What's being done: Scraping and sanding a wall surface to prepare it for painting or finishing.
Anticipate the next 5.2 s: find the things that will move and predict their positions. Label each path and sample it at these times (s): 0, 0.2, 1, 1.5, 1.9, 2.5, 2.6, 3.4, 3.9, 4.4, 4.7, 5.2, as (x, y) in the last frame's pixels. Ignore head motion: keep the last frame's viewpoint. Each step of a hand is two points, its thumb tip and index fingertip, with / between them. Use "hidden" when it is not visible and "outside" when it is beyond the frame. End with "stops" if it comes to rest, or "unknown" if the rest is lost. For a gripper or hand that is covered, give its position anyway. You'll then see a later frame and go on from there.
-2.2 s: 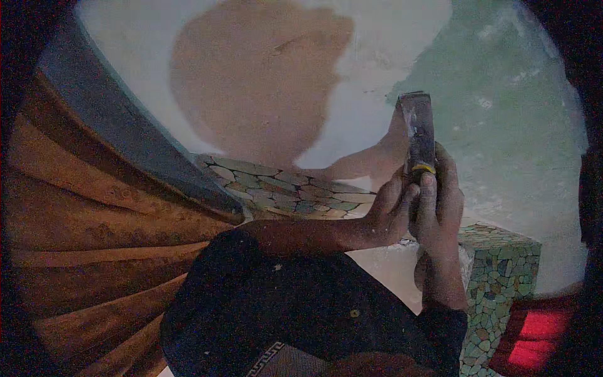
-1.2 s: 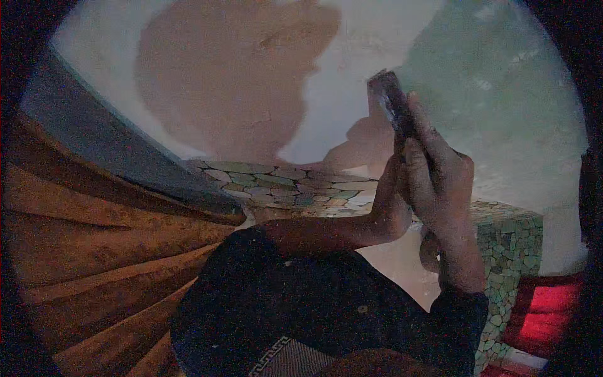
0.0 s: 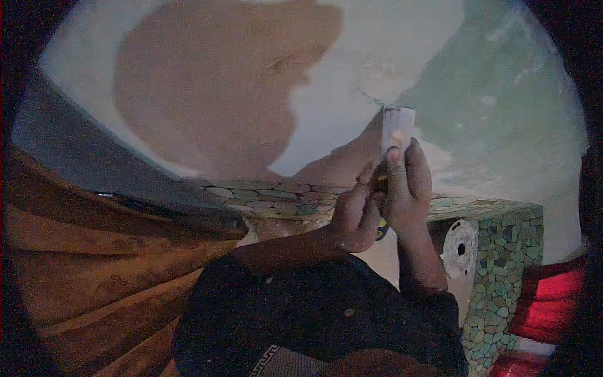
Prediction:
metal scraper with black and yellow handle: (388, 173) (383, 173) (371, 157) (365, 171) (359, 163) (347, 168) (360, 136) (381, 166) (380, 177) (410, 125) (412, 134) (418, 126)
left hand: (375, 200)/(377, 164) (368, 193)/(373, 158) (356, 184)/(355, 151) (354, 184)/(352, 145) (347, 184)/(346, 146) (351, 173)/(337, 133) (356, 157)/(340, 122) (372, 192)/(370, 167) (383, 183)/(377, 150) (398, 161)/(391, 125) (406, 164)/(400, 129) (409, 153)/(409, 119)
right hand: (398, 149)/(389, 149) (393, 145)/(382, 144) (382, 136)/(370, 126) (377, 134)/(366, 122) (375, 140)/(360, 126) (360, 135)/(345, 124) (366, 125)/(362, 115) (389, 146)/(369, 142) (398, 139)/(379, 133) (426, 112)/(401, 111) (428, 110)/(399, 110) (429, 97)/(406, 94)

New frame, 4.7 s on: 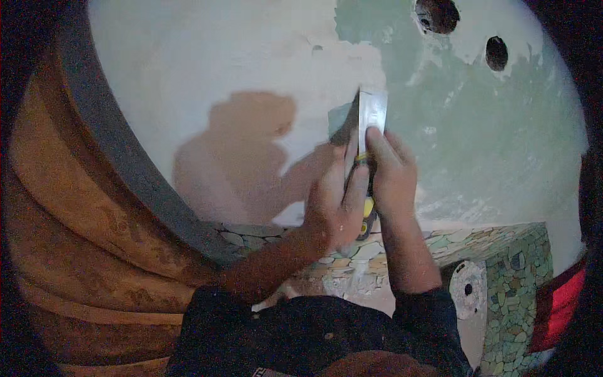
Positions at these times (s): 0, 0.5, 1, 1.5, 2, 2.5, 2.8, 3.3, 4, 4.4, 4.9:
metal scraper with black and yellow handle: (367, 159) (370, 152) (364, 173) (365, 135) (367, 124) (367, 170) (369, 164) (372, 119) (423, 124) (451, 109) (467, 102)
left hand: (361, 179)/(359, 157) (362, 171)/(363, 148) (363, 163)/(361, 136) (356, 145)/(358, 120) (359, 139)/(360, 115) (366, 159)/(366, 132) (369, 158)/(368, 124) (363, 139)/(365, 117) (424, 125)/(419, 102) (457, 116)/(444, 104) (475, 109)/(460, 96)
right hand: (375, 138)/(358, 144) (374, 129)/(363, 132) (370, 125)/(365, 131) (369, 107)/(359, 114) (368, 103)/(364, 97) (377, 124)/(368, 126) (376, 124)/(368, 127) (378, 104)/(372, 107) (430, 86)/(420, 88) (457, 81)/(443, 91) (468, 73)/(454, 80)

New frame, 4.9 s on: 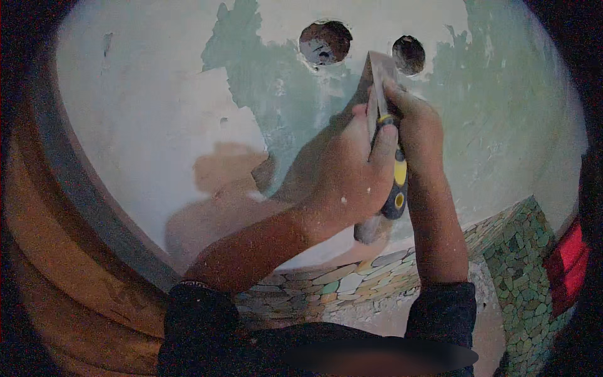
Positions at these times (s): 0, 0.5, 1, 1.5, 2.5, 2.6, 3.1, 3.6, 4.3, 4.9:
metal scraper with black and yellow handle: (388, 124) (397, 127) (389, 86) (385, 114) (425, 136) (434, 123) (448, 151) (449, 132) (454, 144) (432, 132)
left hand: (388, 132)/(377, 122) (405, 122)/(387, 106) (389, 89)/(369, 78) (388, 112)/(374, 109) (434, 136)/(415, 134) (439, 127)/(421, 128) (454, 141)/(442, 132) (453, 146)/(441, 126) (455, 152)/(444, 129) (434, 139)/(429, 128)
right hand: (386, 93)/(377, 104) (394, 88)/(386, 95) (391, 70)/(385, 68) (398, 102)/(399, 89) (428, 127)/(425, 116) (434, 115)/(425, 111) (442, 115)/(436, 110) (442, 114)/(438, 102) (445, 124)/(438, 103) (428, 111)/(427, 97)

